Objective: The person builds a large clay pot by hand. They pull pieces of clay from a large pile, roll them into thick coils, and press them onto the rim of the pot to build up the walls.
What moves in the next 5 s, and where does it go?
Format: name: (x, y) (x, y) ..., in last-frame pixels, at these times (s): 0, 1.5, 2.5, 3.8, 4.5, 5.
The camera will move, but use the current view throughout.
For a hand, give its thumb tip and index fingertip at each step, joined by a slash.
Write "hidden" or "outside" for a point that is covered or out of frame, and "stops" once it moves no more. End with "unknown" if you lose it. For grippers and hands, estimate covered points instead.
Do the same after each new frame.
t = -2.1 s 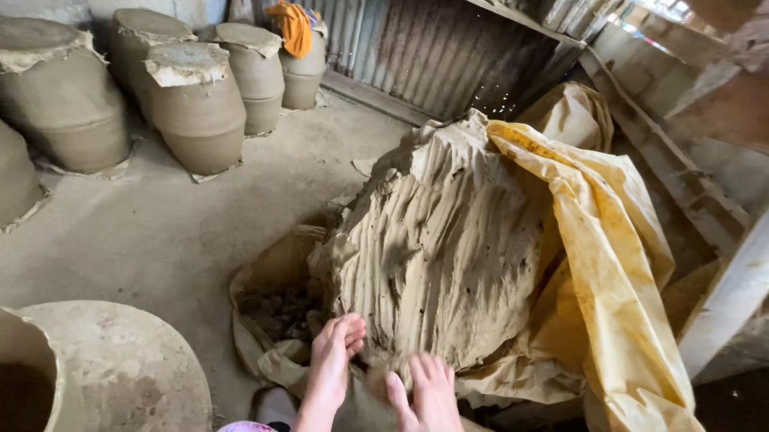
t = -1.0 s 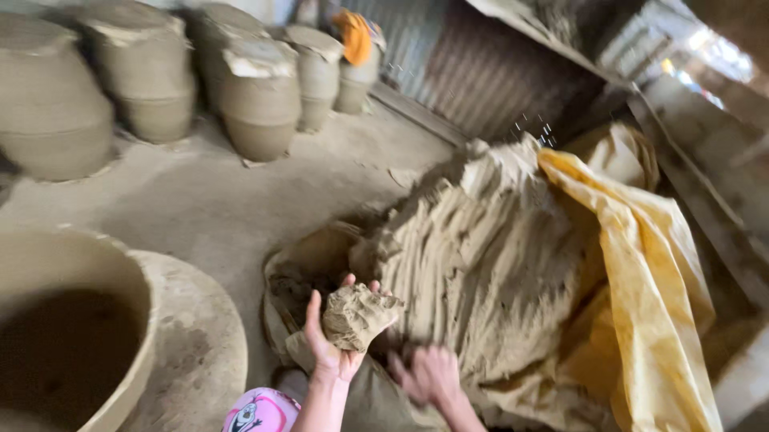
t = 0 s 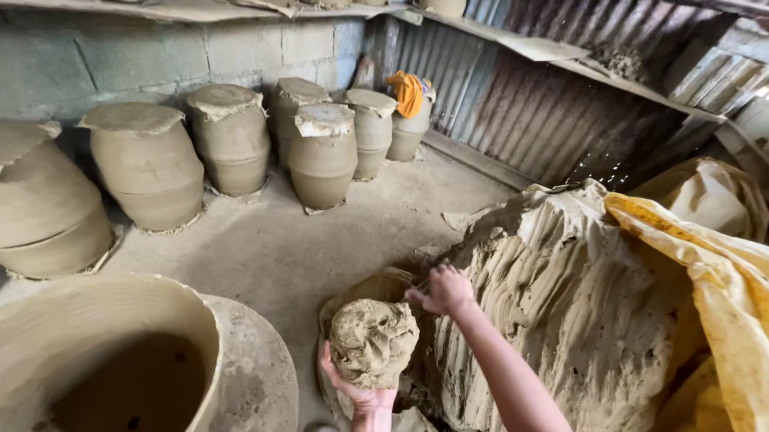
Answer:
large lump of clay: (373, 343) (389, 367) (378, 370) (373, 374) (377, 379) (414, 394)
left hand: (325, 348)/(354, 321) (341, 354)/(375, 332) (323, 371)/(353, 338) (321, 373)/(342, 344) (325, 372)/(360, 341) (354, 357)/(390, 332)
right hand: (406, 295)/(436, 277) (448, 328)/(430, 340) outside (474, 349)/(485, 320) (661, 337)/(660, 311) (559, 363)/(515, 363)

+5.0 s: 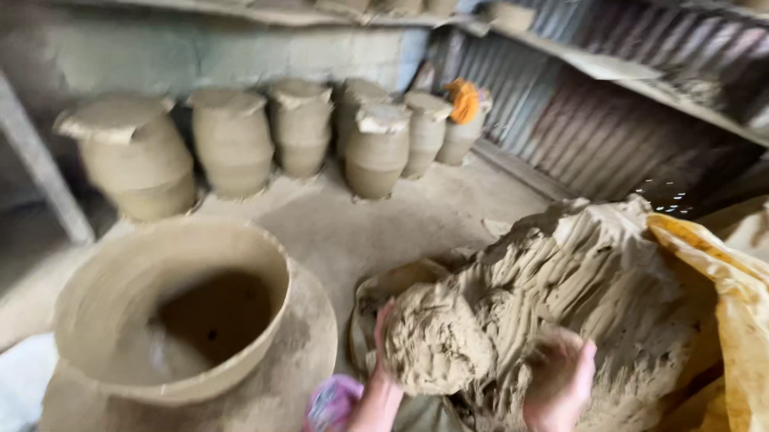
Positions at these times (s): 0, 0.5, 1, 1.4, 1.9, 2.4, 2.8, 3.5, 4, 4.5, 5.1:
large lump of clay: (436, 340) (341, 416) (225, 376) (273, 380) (290, 377) (305, 375) (308, 380) (310, 387) (338, 370) (352, 374) (351, 344)
left hand: (393, 302)/(423, 290) (262, 398)/(264, 344) (98, 399)/(191, 321) (202, 360)/(240, 316) (245, 337)/(257, 302) (217, 351)/(244, 304) (222, 383)/(236, 335) (224, 381)/(271, 324) (287, 372)/(270, 321) (328, 335)/(309, 289) (304, 287)/(361, 292)
right hand: (563, 339)/(526, 337) (406, 352)/(368, 357) (319, 316)/(278, 317) (468, 292)/(420, 267) (385, 315)/(359, 304) (333, 324)/(311, 315) (332, 335)/(313, 323) (359, 350)/(339, 333) (370, 329)/(343, 328) (354, 338)/(340, 343) (345, 397)/(338, 367)

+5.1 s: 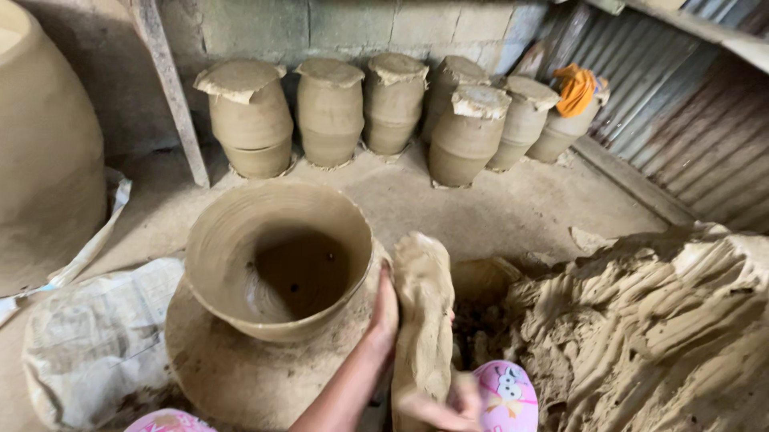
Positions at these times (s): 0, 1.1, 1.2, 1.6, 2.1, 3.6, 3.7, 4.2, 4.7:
large lump of clay: (423, 330) (457, 361) (448, 365) (434, 362) (434, 349) (466, 223) (468, 217) (430, 273) (424, 283)
round potter's wheel: (267, 372) (267, 372) (267, 372) (267, 372) (267, 372) (267, 372) (267, 372) (267, 372) (290, 378)
left hand: (384, 264)/(438, 279) (389, 318)/(398, 265) (392, 329)/(401, 276) (378, 308)/(416, 269) (364, 322)/(402, 272) (393, 359)/(344, 293) (385, 323)/(346, 273) (291, 355)/(291, 281) (261, 333)/(267, 326)
right hand: (413, 382)/(409, 350) (521, 312)/(449, 292) (502, 307)/(433, 293) (549, 331)/(454, 290) (481, 355)/(476, 302) (587, 132)/(560, 146) (600, 130)/(571, 144) (568, 228)/(527, 234) (554, 227)/(510, 225)

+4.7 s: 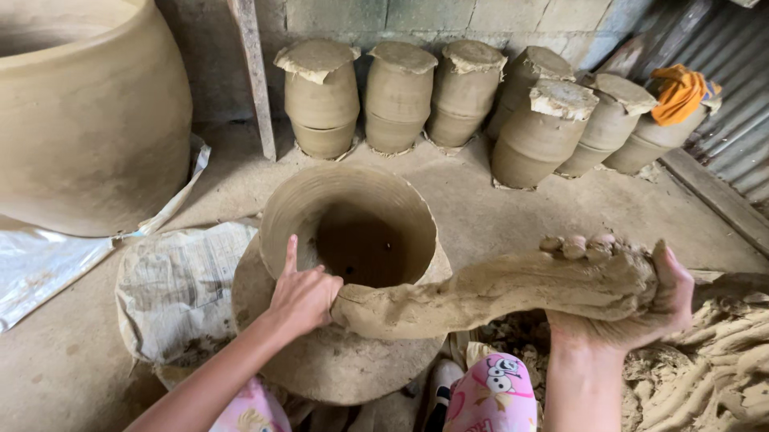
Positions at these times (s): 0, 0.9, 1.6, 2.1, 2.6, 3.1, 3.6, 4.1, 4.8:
large lump of clay: (495, 292) (442, 279) (428, 287) (419, 290) (408, 293) (400, 298) (401, 301) (392, 306) (389, 303)
open unfinished clay pot: (348, 234) (354, 238) (360, 238) (363, 237) (367, 235) stops
round potter's wheel: (342, 360) (351, 365) (360, 364) (362, 367) (365, 366) (369, 368) (371, 374) (371, 369) (366, 368)
left hand: (318, 310)/(324, 304) (308, 311)/(321, 304) (333, 338)/(339, 279) (327, 306)/(338, 300) (345, 343)/(344, 285) (357, 345)/(357, 281) (368, 342)/(366, 295) (365, 344)/(362, 291) (367, 334)/(358, 297)
right hand: (672, 256)/(616, 246) (593, 231)/(561, 229) (573, 232)/(548, 232) (555, 236)/(520, 239) (543, 240)/(514, 244) (521, 242)/(495, 249) (501, 247)/(475, 254) (478, 262)/(455, 267) (453, 266)/(435, 271)

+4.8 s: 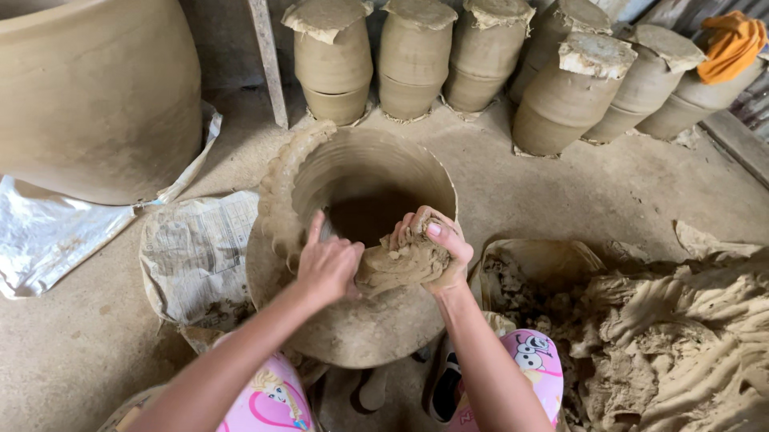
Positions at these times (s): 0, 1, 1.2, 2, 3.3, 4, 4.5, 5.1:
large lump of clay: (379, 266) (374, 267) (378, 268) (284, 217) (286, 187) stops
small piece of clay: hidden hidden hidden hidden hidden (691, 316) (620, 354) (571, 328)
left hand: (360, 296)/(352, 260) (366, 291)/(366, 251) (365, 296)/(361, 265) (354, 282)/(361, 255) (357, 268)/(365, 262) (407, 317)/(411, 241) (483, 326)/(482, 275) (533, 359)/(524, 276)
right hand: (435, 229)/(418, 234) (407, 231)/(403, 237) (411, 237)/(396, 232) (391, 248)/(397, 216) (613, 270)/(614, 258) (635, 322)/(702, 312) (609, 335)/(640, 349) (579, 358)/(605, 325)

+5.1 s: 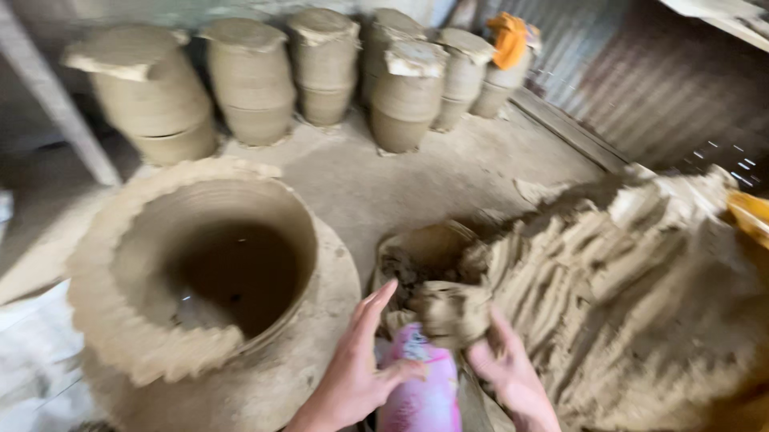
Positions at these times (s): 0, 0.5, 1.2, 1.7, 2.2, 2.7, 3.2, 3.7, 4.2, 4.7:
small piece of clay: (452, 313) (367, 335) (372, 340) (378, 346) (377, 350) (376, 352) (370, 345) stops
left hand: (420, 366)/(392, 287) (369, 338)/(360, 317) (373, 339)/(363, 324) (378, 401)/(358, 331) (353, 392)/(362, 351) (360, 397)/(361, 346) (358, 381)/(352, 335) (336, 380)/(345, 338) (345, 383)/(342, 338) (359, 383)/(338, 334)
right hand: (464, 339)/(477, 300) (387, 337)/(382, 321) (385, 341)/(386, 325) (395, 325)/(380, 320) (423, 320)/(385, 325) (389, 341)/(377, 338) (388, 363)/(395, 324) (387, 349)/(392, 322) (387, 357)/(392, 334) (381, 374)/(383, 361)

